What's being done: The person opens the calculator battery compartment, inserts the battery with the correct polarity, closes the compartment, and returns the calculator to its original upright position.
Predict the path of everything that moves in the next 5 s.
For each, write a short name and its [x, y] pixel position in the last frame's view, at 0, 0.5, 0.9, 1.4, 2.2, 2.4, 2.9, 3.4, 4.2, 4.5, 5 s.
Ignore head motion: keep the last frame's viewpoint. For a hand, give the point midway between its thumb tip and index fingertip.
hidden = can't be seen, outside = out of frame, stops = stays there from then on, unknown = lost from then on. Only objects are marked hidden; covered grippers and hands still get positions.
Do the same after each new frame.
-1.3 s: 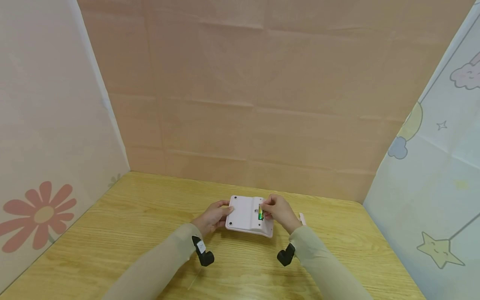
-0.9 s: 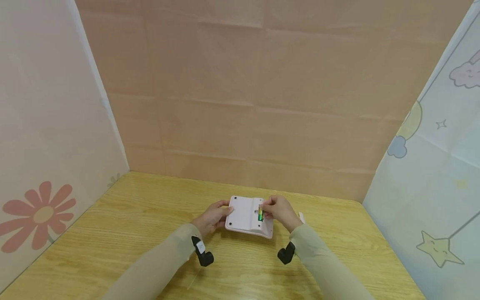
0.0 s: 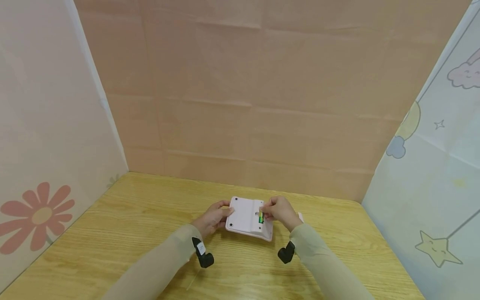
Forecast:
right hand: [266, 213] [266, 213] [266, 210] [265, 208] [266, 209] [266, 209] [267, 209] [266, 210] [288, 202] [304, 205] [311, 215]

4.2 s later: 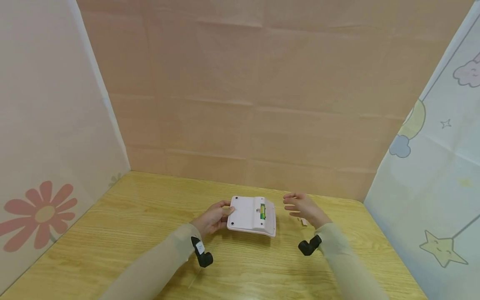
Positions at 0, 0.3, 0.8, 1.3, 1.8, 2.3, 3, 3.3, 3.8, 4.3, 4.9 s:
small pink battery cover: [304, 222] [304, 222] [304, 222] [304, 219] [304, 216] [304, 216] [289, 206] [280, 203] [273, 203] [268, 207] [266, 211]
right hand: [289, 202] [305, 204] [312, 215] [307, 222] [309, 222] [310, 223] [292, 211] [283, 206] [276, 206] [269, 209] [268, 212]

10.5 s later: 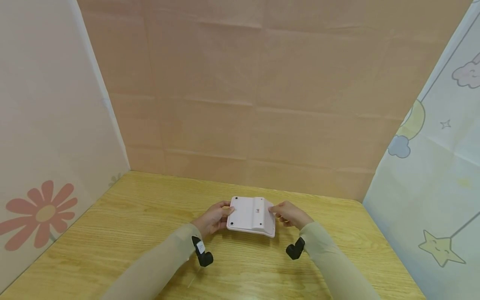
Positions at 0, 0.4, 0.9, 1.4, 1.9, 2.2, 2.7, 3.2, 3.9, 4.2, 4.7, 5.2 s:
left hand: [237, 208] [236, 205] [239, 201] [245, 203] [248, 206] [247, 205] [241, 201] [240, 207] [243, 210] [243, 211] [245, 215] [246, 217]
right hand: [274, 215] [275, 210] [280, 201] [278, 203] [278, 207] [279, 204] stops

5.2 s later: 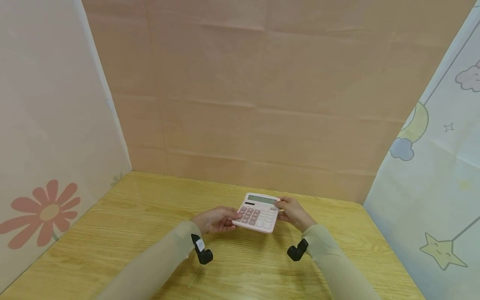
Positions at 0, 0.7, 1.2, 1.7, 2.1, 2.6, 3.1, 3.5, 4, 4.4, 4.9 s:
right hand: [279, 203] [278, 203] [278, 202] [278, 203] [277, 205] [275, 207] [276, 210] [275, 210] [274, 210] [274, 211] [273, 214]

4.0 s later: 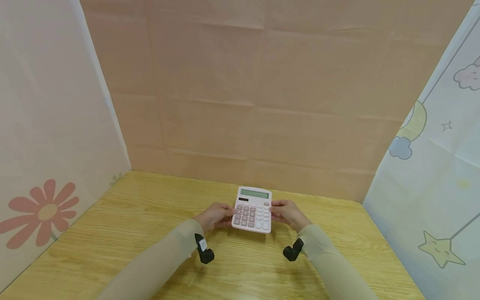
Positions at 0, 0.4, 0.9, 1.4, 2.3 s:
left hand: [239, 214] [239, 215] [238, 218] [237, 221] [236, 223]

